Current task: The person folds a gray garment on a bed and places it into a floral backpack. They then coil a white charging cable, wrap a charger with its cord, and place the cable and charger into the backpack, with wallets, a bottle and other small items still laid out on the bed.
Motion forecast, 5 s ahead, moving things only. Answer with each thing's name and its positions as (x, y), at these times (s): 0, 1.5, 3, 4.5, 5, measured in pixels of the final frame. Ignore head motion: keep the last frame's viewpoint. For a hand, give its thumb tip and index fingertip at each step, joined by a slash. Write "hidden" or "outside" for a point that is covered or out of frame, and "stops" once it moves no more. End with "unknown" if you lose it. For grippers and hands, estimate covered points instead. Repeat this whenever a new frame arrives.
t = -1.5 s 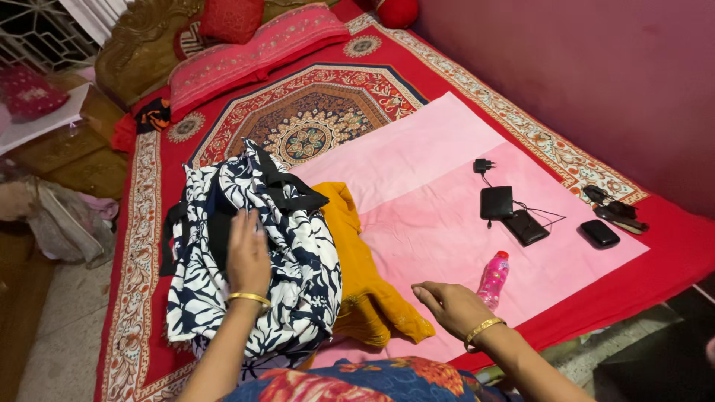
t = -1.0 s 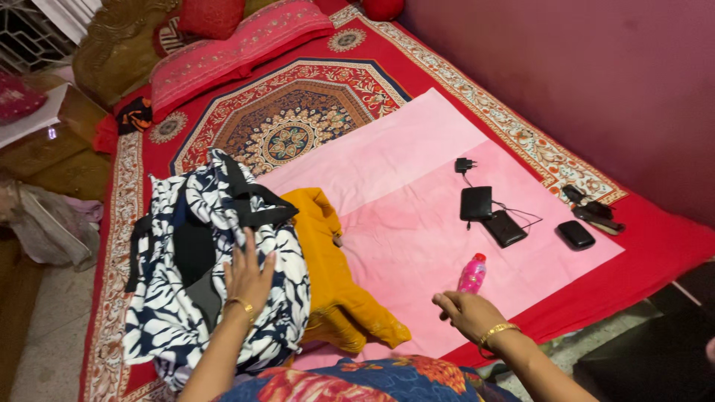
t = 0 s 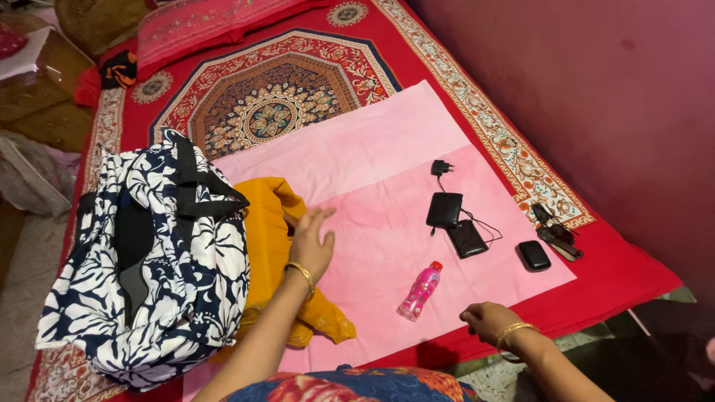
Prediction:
black charger with cord: (440, 168) (440, 168) (440, 168) (376, 274) (381, 241)
left hand: (331, 235)/(332, 210) (354, 342)/(364, 333) (392, 285)/(398, 282) (416, 218)/(423, 220) (392, 192)/(403, 207)
right hand: (463, 315)/(465, 320) (441, 361)/(447, 362) (460, 236)/(491, 229) (462, 130)/(458, 121) (458, 177)/(472, 169)

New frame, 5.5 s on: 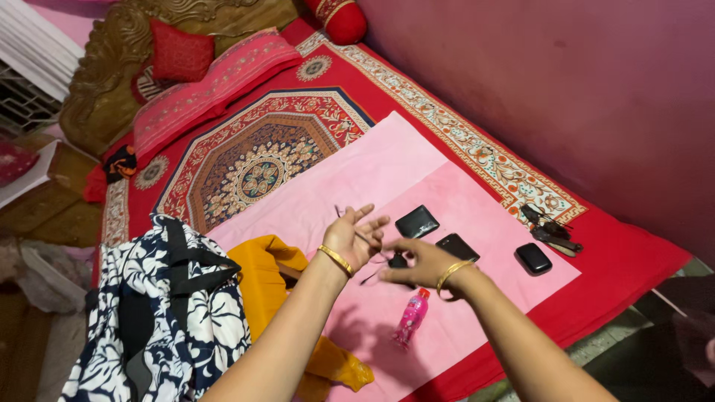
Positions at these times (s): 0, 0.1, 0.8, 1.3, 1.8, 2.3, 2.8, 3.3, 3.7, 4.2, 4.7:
black charger with cord: (398, 261) (396, 259) (396, 180) (366, 180) (373, 182) (358, 228) (351, 209) (344, 198) (341, 193) (335, 192) (332, 190)
left hand: (349, 206)/(373, 207) (342, 202)/(366, 201) (346, 198)/(328, 178) (336, 196)/(341, 170) (309, 215)/(305, 173) (342, 218)/(347, 210) (332, 208)/(331, 177) (315, 201)/(322, 186) (302, 208)/(304, 173) (296, 207)/(297, 162) (288, 196)/(290, 160)
right hand: (385, 279)/(388, 254) (376, 273)/(379, 268) (364, 204)/(376, 187) (348, 172)/(353, 181) (360, 182)/(353, 193) (371, 215)/(353, 243) (354, 185)/(353, 178) (334, 188)/(320, 181) (332, 171)/(320, 174) (335, 175)/(326, 172) (344, 177)/(335, 174)

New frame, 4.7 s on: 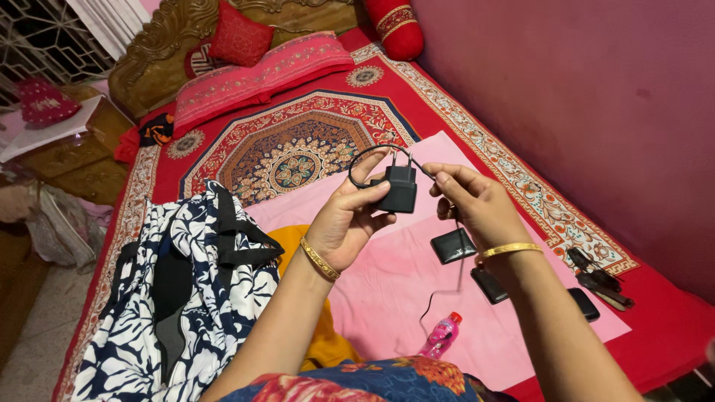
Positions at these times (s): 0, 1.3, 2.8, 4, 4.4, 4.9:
black charger with cord: (397, 192) (398, 248) (401, 236) (411, 211) (379, 191) (375, 208)
left hand: (382, 185)/(384, 150) (395, 249)/(402, 220) (394, 238)/(395, 205) (402, 211)/(399, 189) (370, 190)/(356, 184) (384, 210)/(370, 193)
right hand: (439, 178)/(425, 174) (417, 220)/(410, 212) (418, 204)/(420, 211) (434, 183)/(424, 189) (404, 217)/(398, 225) (391, 222)/(397, 230)

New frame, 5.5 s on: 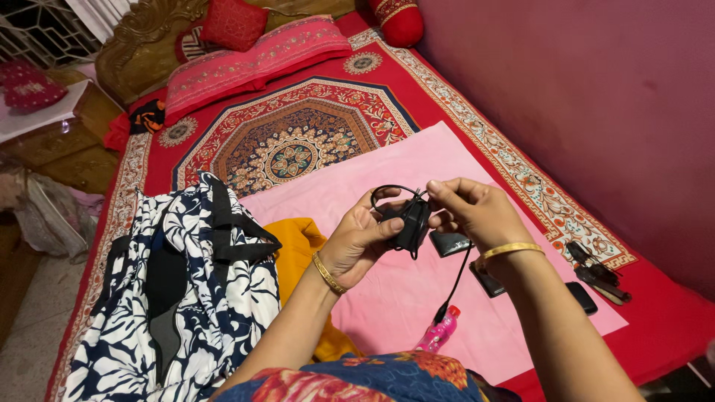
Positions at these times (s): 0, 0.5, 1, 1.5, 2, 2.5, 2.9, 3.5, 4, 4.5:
black charger with cord: (409, 221) (415, 225) (379, 198) (379, 196) (400, 212) (400, 217) (415, 228) (418, 228) (422, 233) (420, 227)
left hand: (400, 223)/(400, 190) (402, 224)/(407, 187) (369, 197)/(355, 184) (378, 201)/(362, 178) (403, 213)/(388, 182) (418, 227)/(402, 183) (417, 231)/(410, 187) (408, 222)/(401, 186) (415, 226)/(414, 194) (411, 217)/(411, 196)
right hand: (435, 186)/(431, 200) (440, 188)/(436, 201) (393, 234)/(399, 227) (402, 219)/(380, 207) (424, 197)/(422, 207) (419, 196)/(419, 200) (423, 196)/(428, 202) (434, 197)/(432, 188) (429, 194)/(425, 206) (444, 191)/(438, 195)

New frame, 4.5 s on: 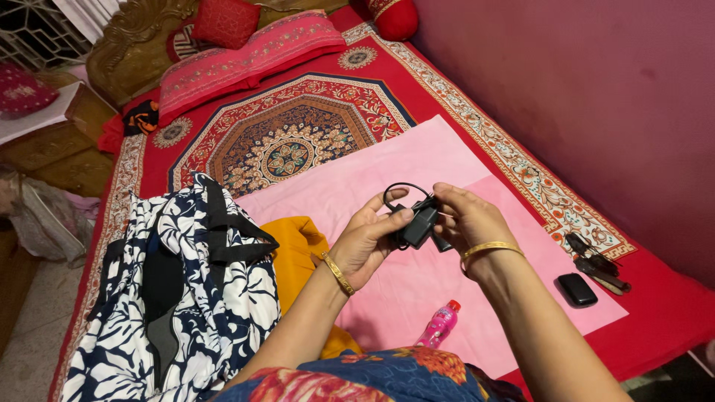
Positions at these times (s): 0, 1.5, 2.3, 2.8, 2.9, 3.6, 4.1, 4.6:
black charger with cord: (417, 223) (414, 207) (402, 207) (407, 206) (407, 207) (406, 206) (407, 212) (411, 220)
left hand: (407, 213)/(407, 192) (413, 212)/(413, 193) (397, 202)/(396, 184) (403, 204)/(398, 183) (405, 203)/(400, 183) (405, 201)/(399, 184) (414, 210)/(405, 187) (411, 212)/(411, 193)
right hand: (440, 186)/(435, 191) (427, 184)/(415, 190) (454, 171)/(431, 186) (441, 178)/(432, 183) (442, 177)/(433, 183) (439, 175)/(473, 161) (447, 183)/(436, 191) (435, 186)/(432, 205)

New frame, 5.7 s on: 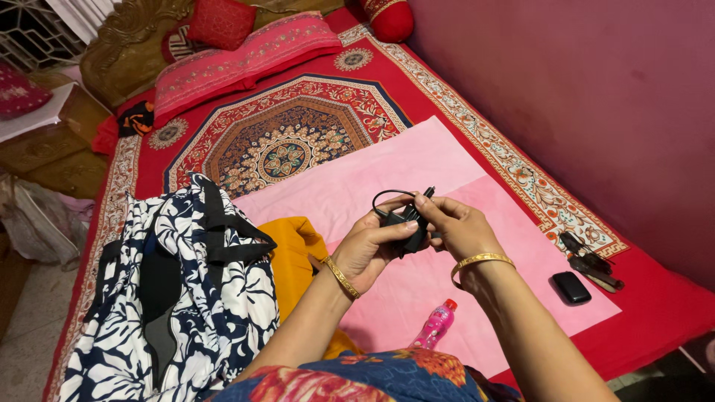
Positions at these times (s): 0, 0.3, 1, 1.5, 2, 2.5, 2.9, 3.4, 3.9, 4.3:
black charger with cord: (407, 228) (412, 228) (413, 229) (420, 233) (423, 234) (418, 236) (420, 260) (422, 275) (429, 261) (424, 276)
left hand: (411, 226)/(415, 199) (409, 217)/(414, 202) (412, 217)/(413, 199) (417, 223)/(422, 211) (421, 229)/(433, 221) (413, 240)/(418, 222) (389, 240)/(419, 242) (395, 272)/(413, 250) (397, 252)/(410, 235) (417, 266)/(421, 246)
right hand: (418, 200)/(416, 214) (426, 199)/(426, 213) (424, 201)/(417, 217) (425, 206)/(417, 218) (429, 211)/(425, 212) (420, 221)/(411, 228) (429, 236)/(423, 241) (440, 252)/(425, 255) (446, 239)/(441, 250) (430, 249)/(422, 248)

